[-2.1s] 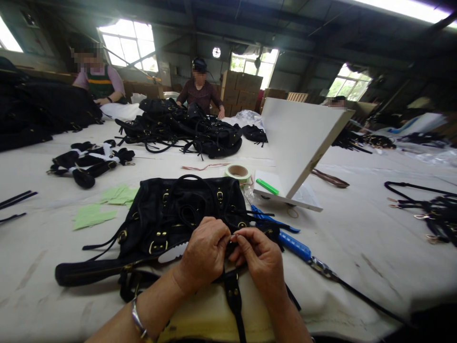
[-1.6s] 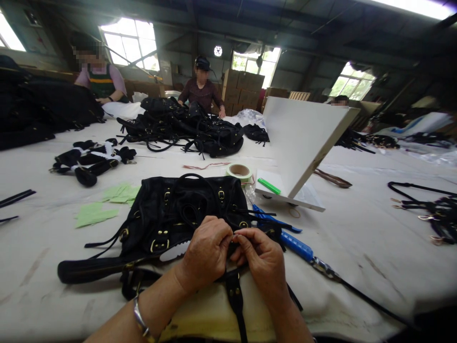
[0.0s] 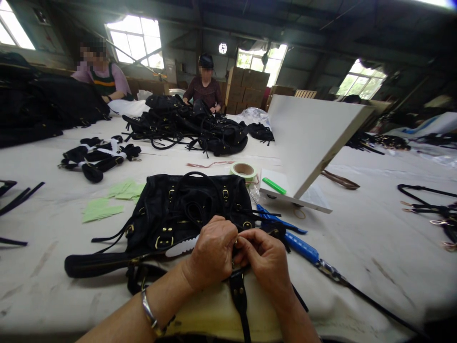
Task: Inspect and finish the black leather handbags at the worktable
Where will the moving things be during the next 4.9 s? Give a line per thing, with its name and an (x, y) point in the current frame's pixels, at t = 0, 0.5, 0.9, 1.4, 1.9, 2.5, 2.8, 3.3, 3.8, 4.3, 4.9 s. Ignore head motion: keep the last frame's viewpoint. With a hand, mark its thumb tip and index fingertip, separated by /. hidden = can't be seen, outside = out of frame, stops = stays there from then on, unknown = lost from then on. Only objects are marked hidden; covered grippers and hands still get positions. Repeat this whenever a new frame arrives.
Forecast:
bundled black strap with white wrap: (200, 231) (198, 230) (200, 229) (197, 228) (198, 228) (202, 250) (202, 250) (198, 245) (223, 235) (214, 261) hidden
left hand: (233, 238)/(233, 249) (234, 234)/(233, 246) (236, 236)/(234, 245) (234, 239)/(231, 249) (235, 249)/(232, 250) (198, 250)/(205, 238) (177, 254)/(198, 234) (177, 245)/(189, 228) (188, 239)/(188, 212) (188, 229)/(189, 228) (207, 227)/(205, 228)
right hand: (237, 236)/(236, 242) (239, 236)/(239, 239) (240, 237)/(240, 239) (237, 238)/(238, 241) (234, 242)/(236, 242) (240, 250)/(240, 248) (237, 266)/(234, 266) (215, 263)/(216, 234) (245, 246)/(245, 224) (239, 269)/(229, 261) (215, 222)/(209, 206)

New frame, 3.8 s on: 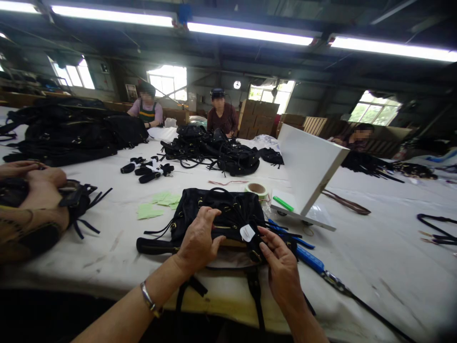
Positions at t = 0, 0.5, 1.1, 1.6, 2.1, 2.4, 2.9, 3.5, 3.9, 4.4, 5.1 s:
black leather handbag with gold buckles: (219, 221) (219, 223) (224, 230) (225, 229) (224, 225) (219, 225) (220, 225) (219, 225) (220, 228) (220, 230) (225, 231)
bundled black strap with white wrap: (244, 234) (239, 250) hidden hidden hidden hidden hidden hidden hidden hidden hidden
left hand: (219, 235)/(221, 213) (217, 230)/(217, 229) (235, 225)/(233, 225) (226, 217)/(225, 220) (227, 224)/(225, 225) (212, 227)/(207, 230) (168, 253)/(173, 252) (171, 252)/(169, 257) (171, 253)/(169, 258) unknown
right hand: (261, 241)/(260, 228) (257, 256)/(249, 252) (238, 225)/(232, 214) (249, 247)/(246, 254) (234, 230)/(225, 217) (222, 267)/(217, 275) (173, 268)/(174, 275) (205, 266)/(207, 279) (240, 268)/(243, 283) (311, 248)/(301, 227) (314, 235)/(314, 240)

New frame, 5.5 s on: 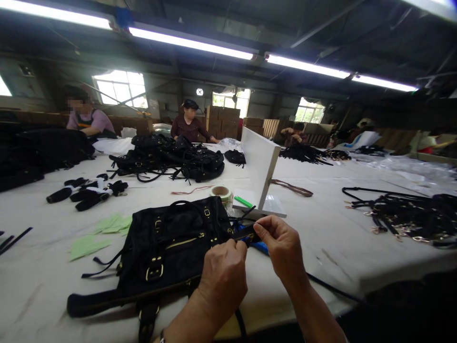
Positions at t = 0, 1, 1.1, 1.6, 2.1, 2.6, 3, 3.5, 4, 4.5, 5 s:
black leather handbag with gold buckles: (177, 249) (177, 249) (177, 248) (181, 242) stops
left hand: (237, 253)/(242, 258) (247, 242)/(239, 233) (250, 245)/(244, 240) (250, 231)/(242, 234) (249, 229)/(244, 231) (249, 231)/(245, 230) (246, 230)/(242, 229) (246, 231)/(242, 230) (249, 230)/(245, 228) (247, 231)/(243, 231) (253, 234)/(249, 233)
right hand: (253, 223)/(257, 228) (263, 222)/(264, 222) (264, 220)/(264, 221) (251, 241)/(260, 241) (246, 242)/(243, 244) (245, 245)/(247, 256) (248, 241)/(250, 250) (244, 244)/(249, 254) (247, 247)/(251, 255) (243, 246)/(251, 258) (241, 253)/(244, 264)

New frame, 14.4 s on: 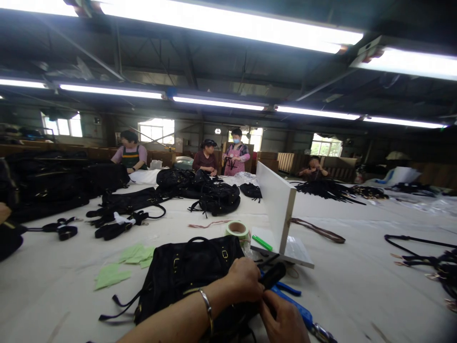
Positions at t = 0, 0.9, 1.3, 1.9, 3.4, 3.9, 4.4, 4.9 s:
right hand: (259, 297)/(256, 307) (260, 301)/(260, 313) (265, 291)/(262, 291) (267, 282)/(266, 289) (262, 302)/(264, 320) (263, 293)/(258, 279) (259, 297)/(258, 299) unknown

